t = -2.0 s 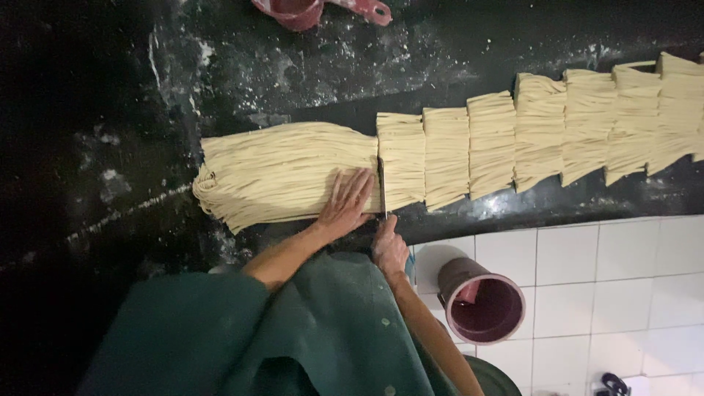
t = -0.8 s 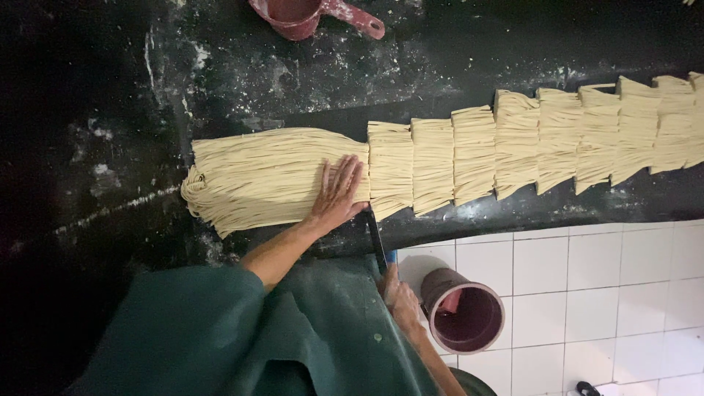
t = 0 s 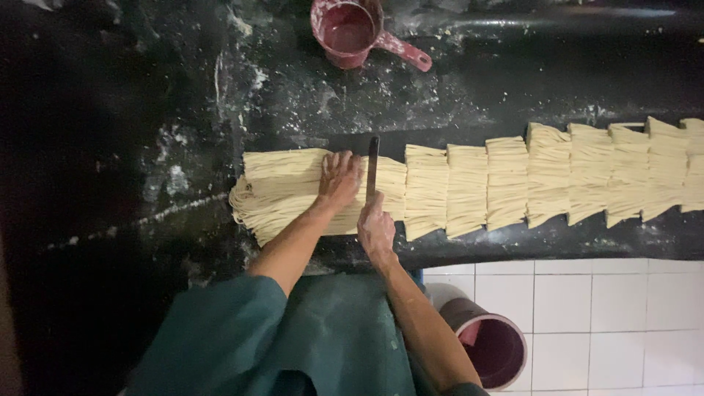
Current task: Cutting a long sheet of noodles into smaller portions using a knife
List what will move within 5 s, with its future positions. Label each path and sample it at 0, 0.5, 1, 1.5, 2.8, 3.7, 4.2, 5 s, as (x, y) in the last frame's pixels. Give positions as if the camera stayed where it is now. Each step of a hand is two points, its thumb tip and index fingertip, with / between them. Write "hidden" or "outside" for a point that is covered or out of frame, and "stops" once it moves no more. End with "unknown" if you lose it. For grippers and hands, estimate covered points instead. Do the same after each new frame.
long kitchen knife: (372, 176) (370, 175) (367, 170) (367, 167) (370, 189) (371, 219) (325, 167) (324, 167)
left hand: (360, 170)/(356, 155) (362, 173)/(360, 154) (361, 176)/(360, 155) (363, 177)/(364, 155) (345, 215)/(349, 193) (357, 224)/(354, 192) (319, 166)/(318, 146) (312, 163)/(314, 148)
right hand: (367, 206)/(375, 199) (364, 205)/(378, 194) (362, 201)/(375, 193) (363, 196)/(374, 187) (365, 221)/(379, 210) (369, 250)/(379, 247) (323, 202)/(328, 193) (322, 200)/(329, 192)

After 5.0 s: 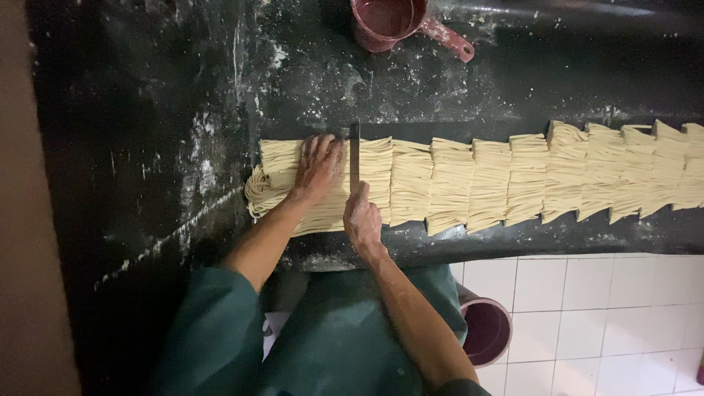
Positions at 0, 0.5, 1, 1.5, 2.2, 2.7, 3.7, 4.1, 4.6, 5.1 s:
long kitchen knife: (354, 163) (353, 162) (353, 161) (350, 157) (351, 174) (353, 206) (355, 216) (340, 182) (311, 158) (311, 158)
left hand: (337, 157)/(341, 142) (338, 159)/(340, 143) (340, 159)/(342, 146) (342, 155)/(344, 143) (342, 162)/(344, 148) (337, 226)/(341, 204) (304, 187)/(296, 160) (285, 137)/(282, 140) (267, 116)/(271, 112) (288, 137)/(290, 132)
right hand: (352, 198)/(358, 190) (352, 198)/(359, 188) (350, 196)/(361, 185) (350, 195)/(359, 181) (349, 214)/(361, 197) (354, 248)/(363, 232) (354, 253)/(363, 244) (337, 225)/(349, 205) (307, 195)/(318, 182) (309, 198)/(320, 182)

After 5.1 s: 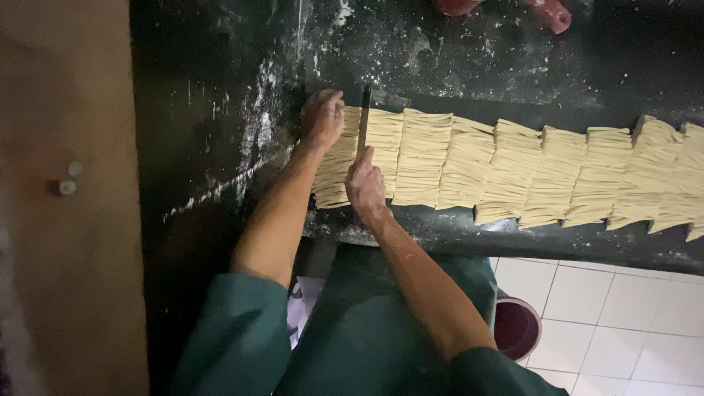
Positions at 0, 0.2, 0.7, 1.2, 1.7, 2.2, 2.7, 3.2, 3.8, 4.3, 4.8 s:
long kitchen knife: (363, 125) (363, 125) (362, 128) (362, 124) (360, 129) (362, 143) (358, 175) (360, 167) (333, 166) (319, 170) (321, 165)
left hand: (341, 101)/(343, 96) (346, 117)/(352, 108) (336, 96)/(345, 86) (351, 120)/(355, 114) (347, 120)/(349, 114) (347, 126)/(351, 120) (350, 191)/(347, 164) (342, 198)/(327, 150) (315, 164)/(311, 145) (303, 152)/(297, 132) (326, 168)/(319, 168)
right hand: (355, 167)/(369, 152) (354, 167)/(363, 155) (355, 167)/(370, 149) (356, 164)/(367, 154) (353, 173)/(367, 152) (355, 186)/(365, 173) (350, 230)/(366, 208) (350, 209)/(366, 199) (329, 213)/(343, 197) (309, 221)/(329, 195) (306, 222)/(325, 197)

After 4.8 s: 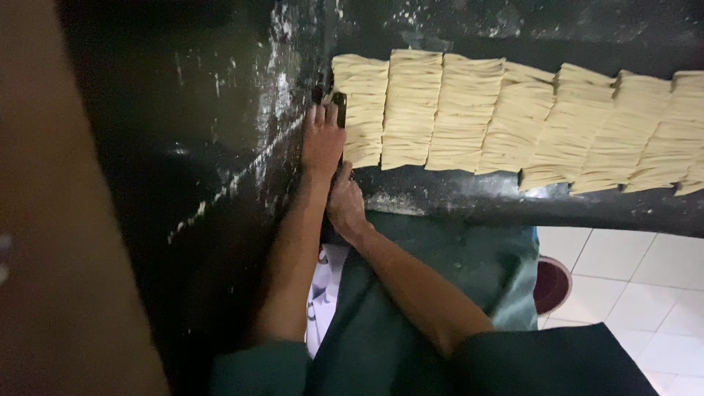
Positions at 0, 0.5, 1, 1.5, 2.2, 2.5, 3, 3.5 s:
long kitchen knife: (341, 126) (335, 126) (325, 166) (335, 158) (332, 158) (335, 158) (327, 155) (333, 169)
left hand: (347, 128)/(339, 128) (332, 139)/(330, 137) (330, 119)/(321, 127) (332, 130)/(327, 134) (330, 127)/(327, 129) (337, 120)/(337, 122) (324, 128)/(325, 130) (321, 53)/(320, 64)
right hand: (327, 191)/(346, 162) (329, 183)/(340, 157) (323, 218)/(339, 190) (332, 208)/(342, 180) (330, 201)/(345, 176) (343, 167)/(339, 182) (317, 204)/(339, 176) (337, 224)/(343, 191)

